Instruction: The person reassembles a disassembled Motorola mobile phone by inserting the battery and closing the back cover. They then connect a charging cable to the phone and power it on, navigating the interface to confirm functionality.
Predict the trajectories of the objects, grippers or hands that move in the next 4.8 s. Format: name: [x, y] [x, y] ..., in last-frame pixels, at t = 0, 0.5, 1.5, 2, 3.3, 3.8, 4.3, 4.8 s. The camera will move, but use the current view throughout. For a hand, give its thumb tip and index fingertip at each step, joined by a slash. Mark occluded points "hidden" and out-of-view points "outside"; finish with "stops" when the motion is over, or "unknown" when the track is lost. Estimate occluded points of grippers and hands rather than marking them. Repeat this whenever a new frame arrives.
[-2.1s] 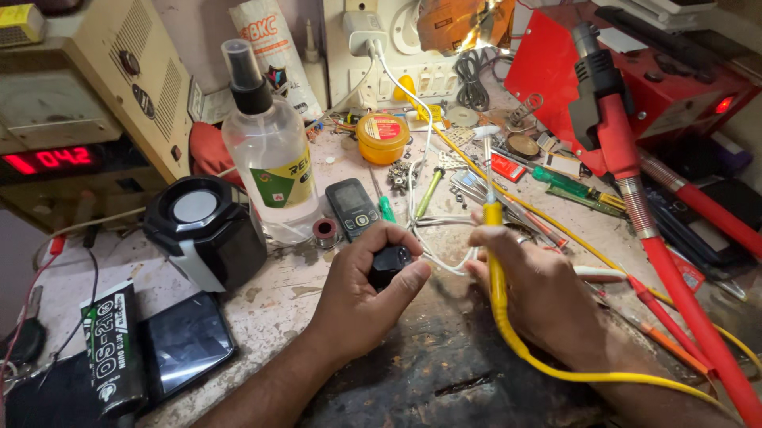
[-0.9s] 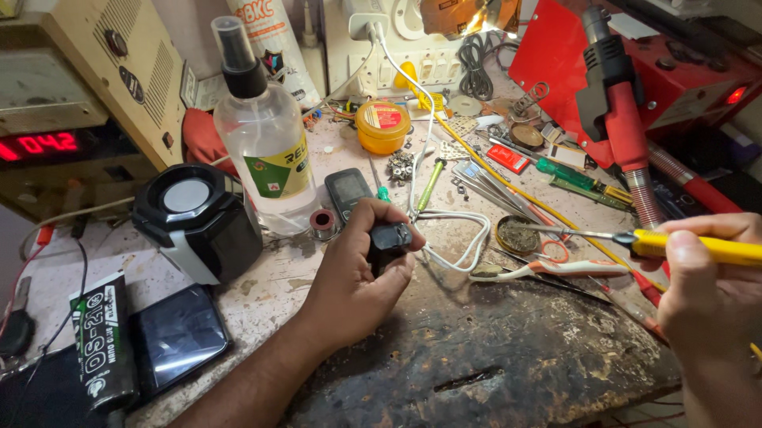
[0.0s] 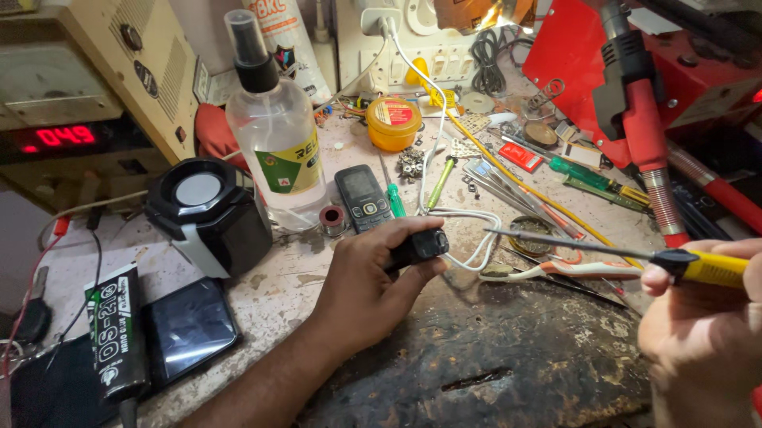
yellow soldering iron: [697, 266] [652, 271] [647, 268] [649, 271] [652, 278] [658, 282] stops
right hand: [757, 266]/[711, 272] [702, 276]/[668, 285] [696, 269]/[664, 278] [703, 278]/[663, 284] [700, 281]/[664, 293] [707, 287]/[671, 297] [708, 287]/[669, 299] [715, 282]/[663, 298]

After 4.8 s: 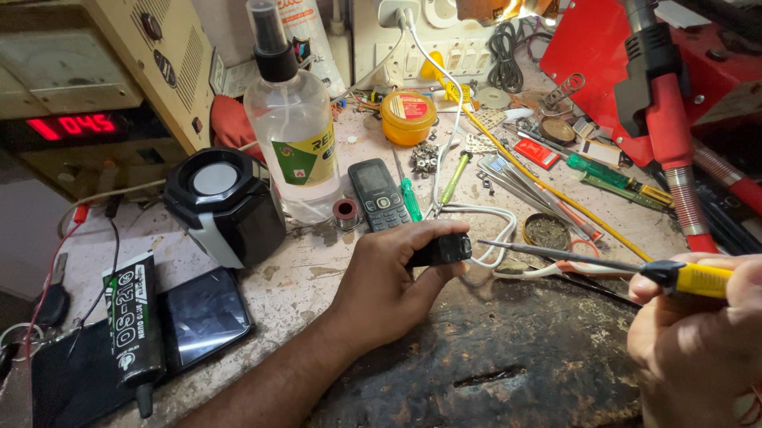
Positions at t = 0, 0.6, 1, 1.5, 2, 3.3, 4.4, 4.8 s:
yellow soldering iron: [691, 278] [687, 277] [686, 276] [687, 275] [687, 272] [725, 73] [638, 96] [638, 96]
black charger adapter: [442, 250] [441, 248] [441, 249] [441, 249] [442, 251] [320, 234] [315, 245] [315, 245]
black Motorola keypad phone: [377, 195] [377, 195] [377, 195] [377, 195] [377, 195] [377, 195] [391, 170] [413, 224]
left hand: [459, 267]/[462, 225] [459, 266]/[462, 226] [458, 266]/[463, 227] [458, 266]/[464, 228] [460, 268]/[466, 230] [346, 254]/[350, 215] [440, 225]/[423, 230] [431, 229]/[424, 221]
right hand: [748, 283]/[688, 298] [750, 281]/[691, 295] [756, 277]/[687, 297] [753, 277]/[685, 295] [755, 275]/[687, 293] [702, 63]/[710, 74] [415, 201]/[415, 181] [455, 211]/[470, 220]

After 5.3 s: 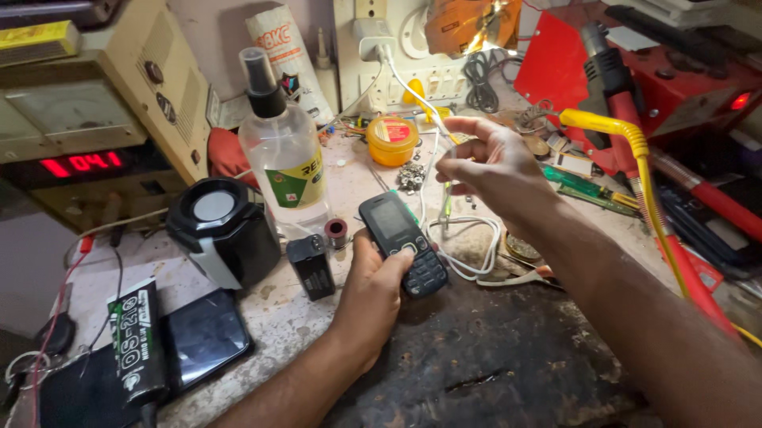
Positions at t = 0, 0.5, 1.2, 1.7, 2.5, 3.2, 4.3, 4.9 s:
black Motorola keypad phone: [402, 243] [402, 229] [406, 228] [392, 220] [402, 224] [407, 229] [416, 251] [416, 248]
white charging cable: [455, 234] [474, 236] [477, 238] [478, 241] [501, 241] [494, 245] [484, 288] [485, 291]
white and orange toothbrush: [542, 275] [542, 275] [542, 275] [542, 275] [542, 275] [593, 272] hidden [537, 236]
lime green screwdriver: [446, 204] [446, 204] [446, 204] [446, 204] [446, 204] [446, 204] [487, 201] [501, 212]
left hand: [412, 244]/[403, 226] [393, 224]/[355, 207] [391, 223]/[357, 209] [410, 233]/[343, 195] [420, 243]/[351, 192] [418, 267]/[333, 209] [414, 262]/[384, 201] [418, 256]/[382, 202]
right hand: [445, 165]/[447, 132] [468, 261]/[460, 240] [459, 274]/[453, 248] [454, 270]/[457, 247] [465, 286]/[474, 253] [596, 285]/[605, 267] [500, 219]/[503, 209] [450, 231]/[449, 223]

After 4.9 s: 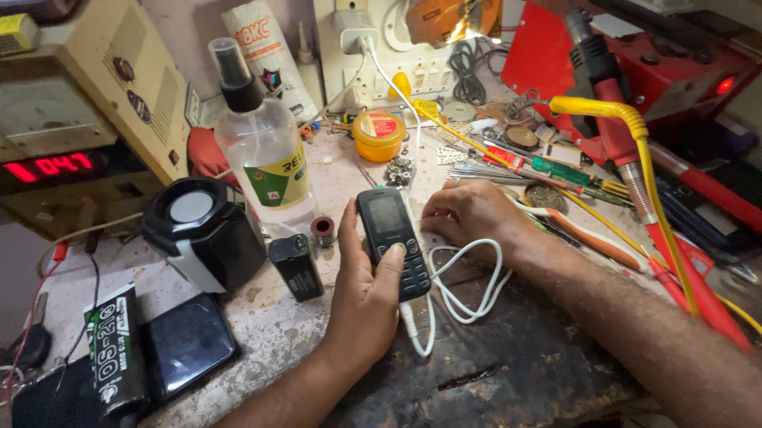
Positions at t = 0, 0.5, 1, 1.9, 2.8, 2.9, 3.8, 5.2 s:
black charger adapter: [295, 266] [295, 266] [286, 272] [473, 183] [461, 168] [448, 165] [280, 253] [280, 253]
black Motorola keypad phone: [393, 243] [389, 225] [379, 203] [398, 235] [398, 237] [397, 239] [393, 215] [414, 208]
white charging cable: [458, 283] [472, 263] [460, 250] [469, 268] [472, 266] [470, 267] [471, 251] [463, 304]
left hand: [396, 250]/[359, 197] [407, 246]/[363, 187] [399, 273]/[389, 214] [415, 279]/[351, 198] [413, 280]/[349, 200] [415, 279]/[350, 200] [409, 277]/[409, 243] [412, 219]/[409, 201]
right hand: [431, 224]/[430, 216] [482, 156]/[475, 143] [288, 289]/[281, 237] [456, 148]/[445, 135] [435, 202]/[453, 139] [424, 196]/[438, 137] [257, 283]/[255, 202] [430, 223]/[406, 190]

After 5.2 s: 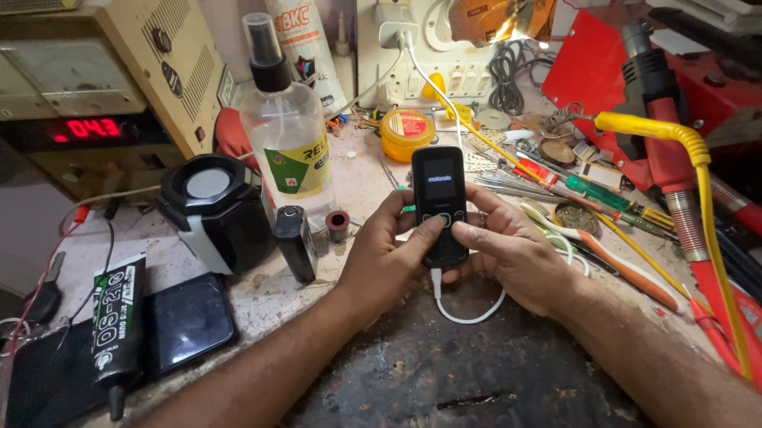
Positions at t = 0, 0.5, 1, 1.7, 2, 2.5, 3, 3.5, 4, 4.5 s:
left hand: [436, 218]/[435, 199] [425, 225]/[439, 197] [429, 231]/[436, 209] [428, 230]/[438, 205] [424, 216]/[439, 214] [424, 218]/[437, 214] [426, 224]/[438, 214] [428, 236]/[433, 206] [426, 230]/[437, 208] [431, 234]/[438, 208]
right hand: [456, 225]/[433, 186] [465, 228]/[439, 190] [465, 226]/[437, 197] [462, 229]/[438, 200] [459, 229]/[438, 202] [459, 231]/[437, 205] [460, 228]/[434, 199] stops

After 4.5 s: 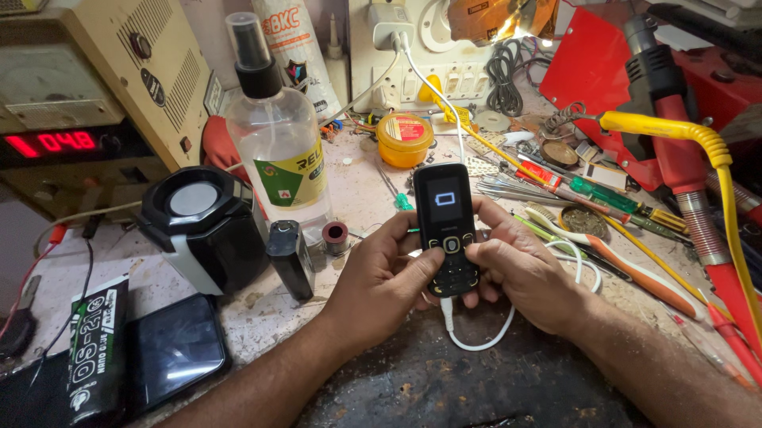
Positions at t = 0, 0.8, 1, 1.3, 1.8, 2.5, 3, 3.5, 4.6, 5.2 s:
left hand: [437, 254]/[442, 225] [438, 256]/[441, 222] [438, 257]/[441, 224] [438, 258]/[441, 224] [437, 254]/[440, 225] [420, 229]/[445, 234] stops
right hand: [472, 247]/[443, 214] [471, 246]/[445, 210] [472, 245]/[445, 209] [473, 246]/[444, 206] [470, 247]/[442, 211] [475, 218]/[440, 219] stops

